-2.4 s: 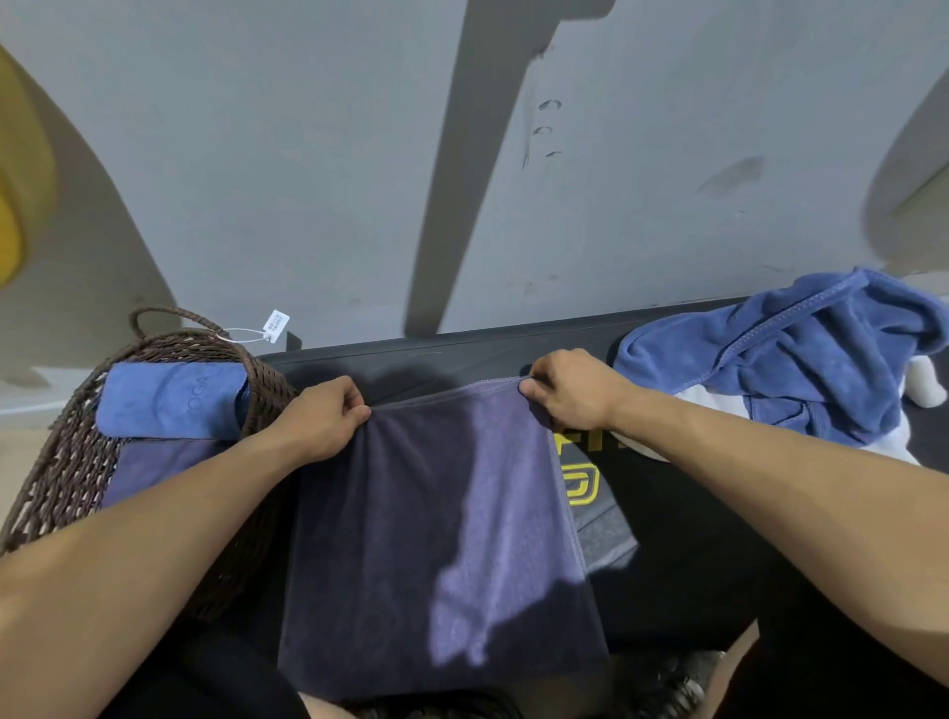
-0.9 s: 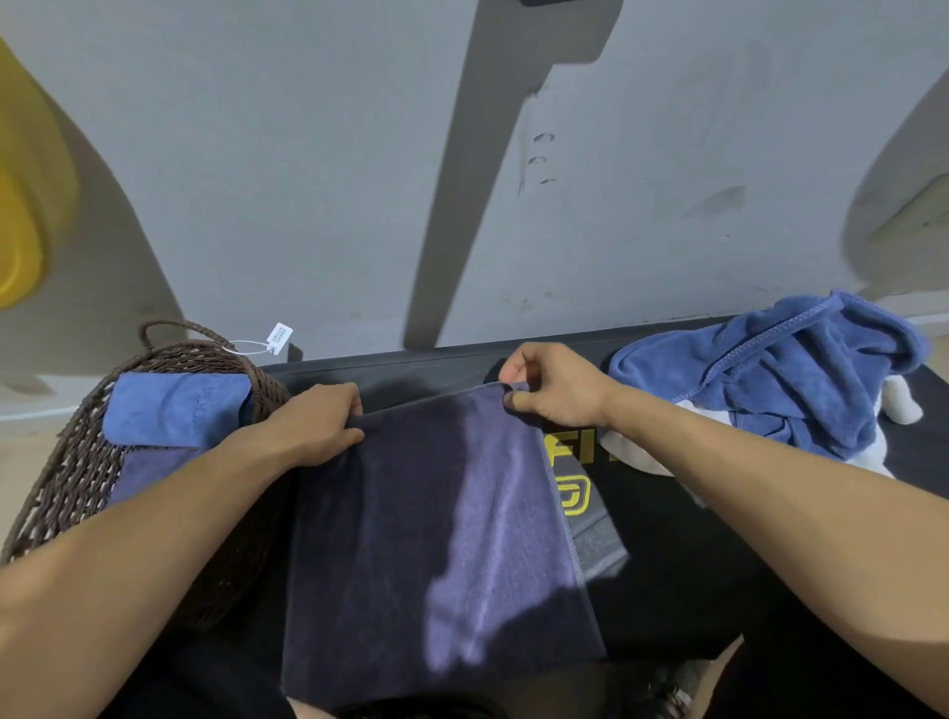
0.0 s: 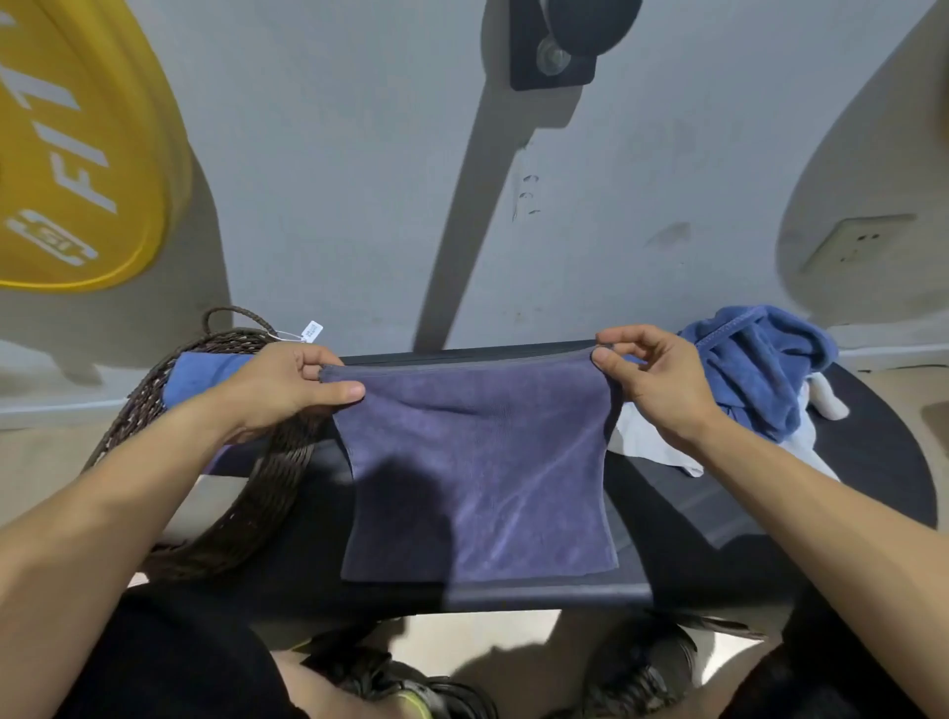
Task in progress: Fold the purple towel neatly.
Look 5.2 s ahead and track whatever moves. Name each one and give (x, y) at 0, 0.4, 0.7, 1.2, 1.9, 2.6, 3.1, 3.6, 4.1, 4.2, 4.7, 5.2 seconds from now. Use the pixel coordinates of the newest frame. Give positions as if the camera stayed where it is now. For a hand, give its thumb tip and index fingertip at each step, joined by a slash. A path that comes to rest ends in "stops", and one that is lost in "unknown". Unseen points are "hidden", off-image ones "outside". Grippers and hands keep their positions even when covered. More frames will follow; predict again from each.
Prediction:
purple towel: (477, 467) (479, 463) (481, 461) (482, 461) (482, 461) (479, 469) (476, 497) (476, 483) (476, 469) (482, 478) (476, 517) (474, 541)
left hand: (362, 394)/(352, 384) (367, 355)/(364, 368) (387, 353)/(374, 363) (387, 372)/(368, 395) (362, 539)/(338, 553) (352, 557)/(341, 574) (417, 545)/(400, 539) (478, 601)/(470, 567) (390, 551)/(384, 546) (387, 564)/(379, 557) (383, 531)/(350, 551) (359, 518)/(349, 546)
right hand: (593, 351)/(596, 340) (586, 333)/(582, 328) (572, 338)/(573, 337) (568, 337)/(582, 341) (605, 559)/(635, 578) (612, 553)/(634, 586) (532, 589)/(556, 552) (544, 566)/(536, 547) (582, 542)/(575, 537) (591, 546)/(589, 540) (572, 567)/(599, 559) (599, 526)/(603, 536)

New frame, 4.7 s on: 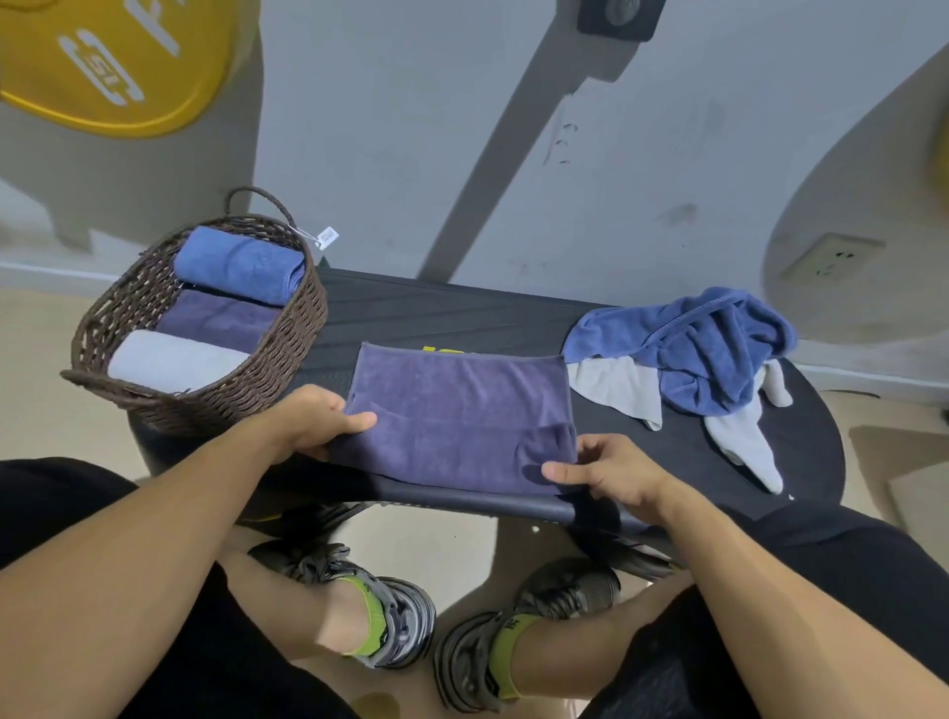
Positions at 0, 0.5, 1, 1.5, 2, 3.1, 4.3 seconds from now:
purple towel: (460, 422) (452, 447) (453, 440) (447, 436) (452, 437) (450, 438) (461, 418)
left hand: (371, 422)/(340, 432) (350, 409)/(337, 430) (353, 395)/(344, 416) (343, 385)/(339, 412) (340, 415)/(320, 418) (447, 449)/(430, 400) (493, 374)/(508, 396)
right hand: (538, 473)/(560, 477) (565, 452)/(566, 463) (568, 413)/(569, 428) (559, 409)/(569, 439) (557, 480)/(580, 486) (556, 410)/(559, 429) (483, 408)/(478, 394)

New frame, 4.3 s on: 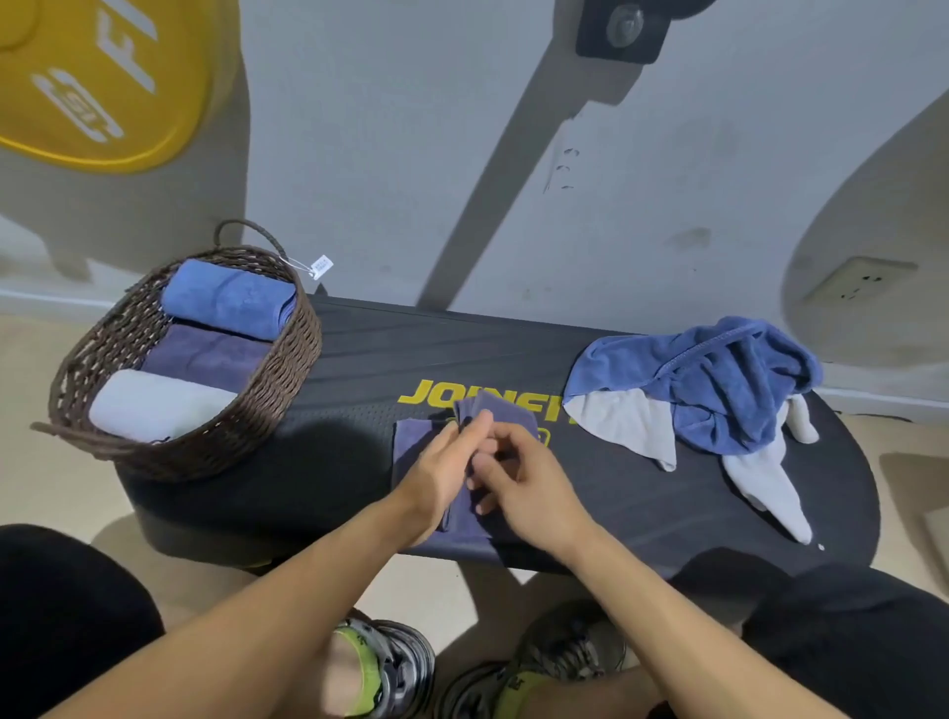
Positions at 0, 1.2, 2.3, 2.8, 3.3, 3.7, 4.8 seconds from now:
purple towel: (457, 467) (456, 479) (493, 498) (494, 495) (487, 479) (492, 484) (488, 471)
left hand: (491, 419)/(508, 442) (439, 484)/(417, 468) (486, 411)/(477, 433) (460, 435)/(452, 447) (446, 462)/(430, 468) (469, 529)/(463, 500) (455, 471)/(441, 466)
right hand: (480, 456)/(475, 440) (476, 509)/(481, 460) (536, 445)/(540, 459) (533, 476)/(543, 476) (531, 489)/(557, 458) (510, 527)/(522, 502) (526, 463)/(543, 469)

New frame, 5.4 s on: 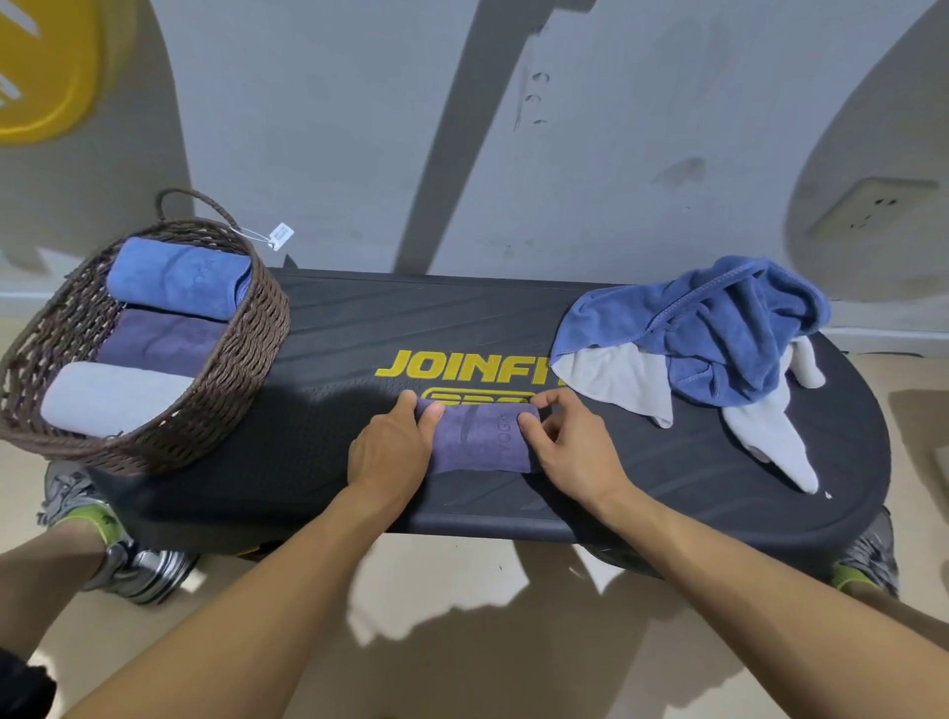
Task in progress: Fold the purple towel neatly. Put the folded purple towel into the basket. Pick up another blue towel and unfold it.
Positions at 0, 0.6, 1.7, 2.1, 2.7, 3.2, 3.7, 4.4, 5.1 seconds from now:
purple towel: (479, 437) (477, 426) (214, 321) (183, 341) (171, 324) (198, 342) (153, 330) stops
blue towel: (706, 326) (706, 326) (706, 326) (706, 326) (706, 326) (706, 326) (706, 326) (664, 328) (624, 323)
left hand: (434, 402)/(413, 421) (448, 406)/(443, 432) (123, 264)/(149, 262) (95, 301)/(90, 298) (81, 277)/(87, 281) (141, 318)/(140, 306) (248, 279)/(260, 282) (713, 340)/(690, 292) (700, 255)/(688, 263)
right hand: (524, 414)/(535, 408) (532, 412)/(540, 419) (170, 304)/(183, 298) (153, 318)/(163, 313) (159, 360)/(158, 306) (187, 352)/(176, 322) (355, 317)/(353, 293) (771, 331)/(820, 277) (681, 353)/(699, 288)

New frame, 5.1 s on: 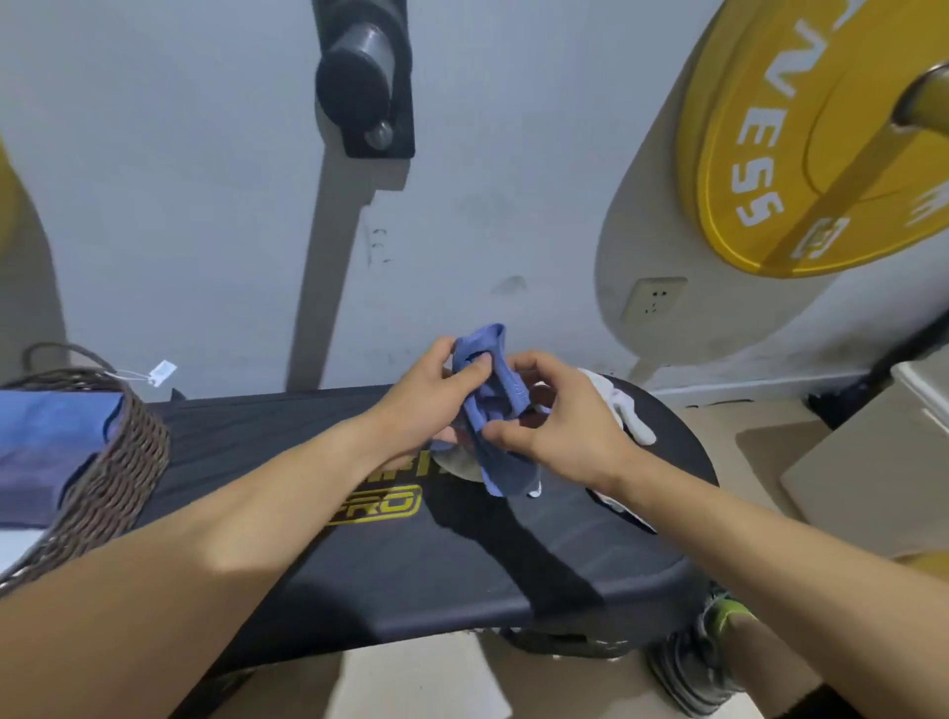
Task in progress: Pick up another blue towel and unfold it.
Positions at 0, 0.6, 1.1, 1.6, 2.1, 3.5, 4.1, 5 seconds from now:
blue towel: (494, 408) (336, 522) (347, 520) (323, 528) (301, 506) (315, 509) (404, 510) (365, 493)
left hand: (489, 352)/(490, 358) (331, 518)/(323, 512) (320, 467)/(328, 488) (348, 488)/(344, 511) (255, 439)/(257, 457) (328, 462)/(319, 474) (317, 570)/(322, 539) (281, 485)/(303, 470)
right hand: (487, 427)/(494, 376) (375, 535)/(379, 546) (426, 479)/(429, 492) (374, 508)/(385, 516) (432, 499)/(478, 492) (356, 542)/(372, 539) (539, 438)/(552, 435) (392, 416)/(395, 430)

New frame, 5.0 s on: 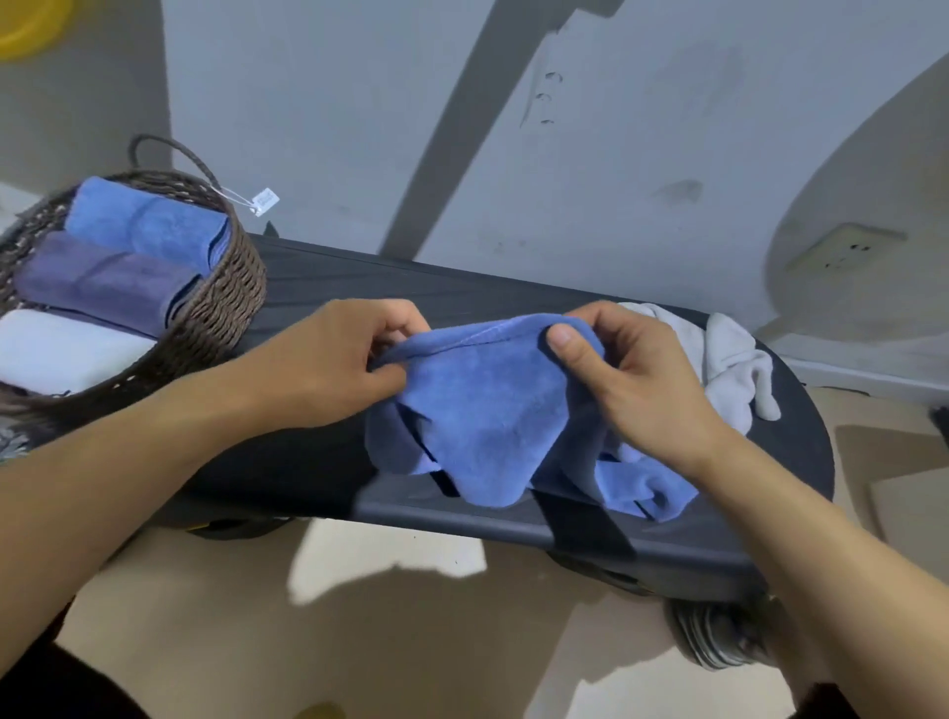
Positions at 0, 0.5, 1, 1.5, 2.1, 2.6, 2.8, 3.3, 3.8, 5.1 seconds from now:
blue towel: (507, 412) (530, 387) (481, 457) (487, 476) (452, 484) (470, 463) (469, 445) (463, 403) (452, 399) (468, 417)
left hand: (402, 370)/(431, 362) (384, 302)/(381, 316) (374, 415)/(371, 435) (438, 445)/(413, 472) (420, 382)/(433, 345) (442, 391)/(458, 355) (415, 350)/(399, 353) (399, 270)/(412, 283) (351, 258)/(345, 252) (469, 503)/(460, 481)
right hand: (550, 329)/(547, 347) (609, 311)/(610, 310) (534, 488)/(528, 471) (519, 485)/(520, 450) (483, 423)/(485, 396) (470, 383)/(503, 377) (492, 374)/(531, 363) (567, 296)/(581, 329) (548, 274)/(561, 255) (546, 460)/(546, 428)

